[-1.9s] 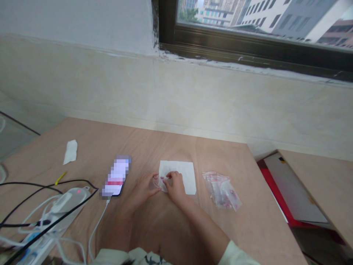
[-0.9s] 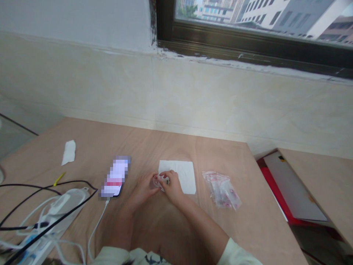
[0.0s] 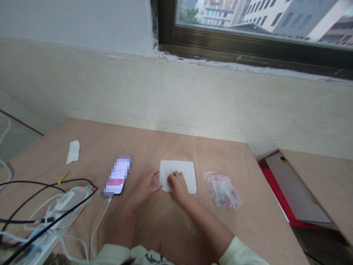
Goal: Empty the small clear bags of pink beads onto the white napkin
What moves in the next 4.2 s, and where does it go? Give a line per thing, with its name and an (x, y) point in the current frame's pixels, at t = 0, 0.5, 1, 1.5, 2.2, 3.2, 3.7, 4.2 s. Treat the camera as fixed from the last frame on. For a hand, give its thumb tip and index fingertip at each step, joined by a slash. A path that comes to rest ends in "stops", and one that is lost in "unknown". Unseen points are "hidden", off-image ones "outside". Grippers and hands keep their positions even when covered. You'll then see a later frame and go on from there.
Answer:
small clear zip bag: (163, 180) (170, 181) (176, 190) (176, 190) (180, 194) (225, 191) stops
left hand: (161, 185)/(159, 173) (171, 186)/(167, 171) (170, 182)/(170, 185) (171, 184)/(172, 188) (175, 184)/(175, 191) (159, 197)/(159, 198) stops
right hand: (172, 183)/(167, 182) (169, 184)/(167, 182) (184, 185)/(185, 184) (184, 187)/(184, 190) (184, 187)/(183, 191) (206, 201)/(203, 204) stops

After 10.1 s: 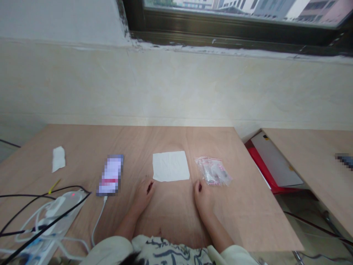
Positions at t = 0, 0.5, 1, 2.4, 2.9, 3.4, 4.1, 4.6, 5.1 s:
right hand: (198, 183)/(197, 188) (198, 182)/(197, 188) (198, 182)/(197, 188) (198, 182)/(197, 188) (198, 182)/(197, 187) (198, 182)/(197, 188) (198, 182)/(197, 188) (199, 182)/(197, 188) (221, 175)/(221, 173)

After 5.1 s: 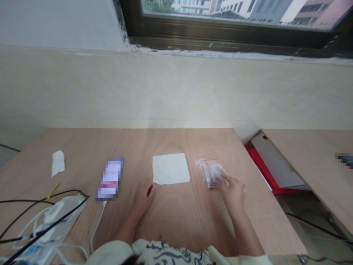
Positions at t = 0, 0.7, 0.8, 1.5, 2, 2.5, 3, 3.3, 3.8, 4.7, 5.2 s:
small clear zip bag: (216, 174) (177, 189) (177, 189) (172, 195) (170, 194) (172, 194) (164, 179) (160, 177) (160, 176) (162, 172) (163, 172)
left hand: (155, 187)/(156, 190) (168, 190)/(170, 192) (168, 191)/(168, 194) (173, 200)/(167, 205) (169, 200)/(169, 194) (168, 198)/(172, 184) (157, 181)/(156, 180) (154, 177)/(151, 177) (154, 178)/(149, 179) (157, 171)/(153, 174) (158, 169)/(155, 171)
right hand: (221, 177)/(221, 175) (187, 185)/(185, 187) (187, 185)/(187, 184) (172, 198)/(177, 204) (175, 201)/(177, 205) (177, 193)/(172, 191) (173, 178)/(175, 177) (169, 177)/(169, 178) (171, 176)/(170, 178) stops

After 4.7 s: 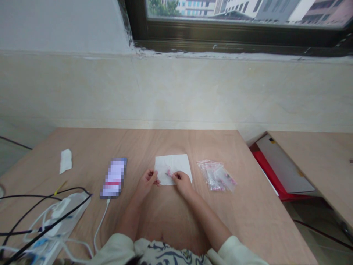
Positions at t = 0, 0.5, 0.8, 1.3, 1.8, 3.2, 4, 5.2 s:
small clear zip bag: (164, 173) (165, 172) (166, 171) (167, 170) (170, 175) (176, 192) (177, 191) (160, 145)
left hand: (159, 172)/(156, 174) (161, 169)/(157, 172) (163, 168)/(159, 171) (164, 167)/(161, 170) (164, 178)/(162, 179) (173, 182)/(174, 186) (171, 180)/(171, 184) (159, 150)/(156, 147)
right hand: (173, 175)/(173, 179) (173, 175)/(173, 179) (173, 174)/(173, 179) (173, 173)/(174, 179) (177, 171)/(178, 173) (178, 181)/(180, 185) (178, 180)/(180, 184) (220, 174)/(225, 170)

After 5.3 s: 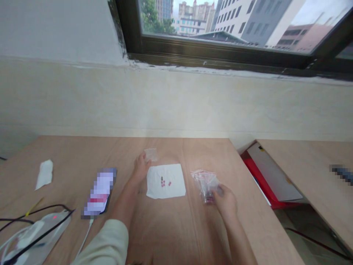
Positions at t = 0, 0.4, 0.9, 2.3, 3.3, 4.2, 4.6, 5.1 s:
small clear zip bag: (214, 186) (214, 189) (181, 197) (164, 205) (158, 194) (149, 191) (149, 189) (151, 187)
left hand: (151, 160)/(149, 155) (152, 169)/(154, 163) (171, 194)/(174, 193) (162, 199)/(154, 207) (151, 193)/(150, 190) (141, 191)/(138, 190) (142, 188)/(138, 187) (144, 186)/(141, 185)
right hand: (215, 188)/(217, 184) (221, 189)/(219, 189) (192, 194)/(188, 199) (169, 205)/(174, 214) (167, 188)/(168, 188) (162, 190)/(161, 192) stops

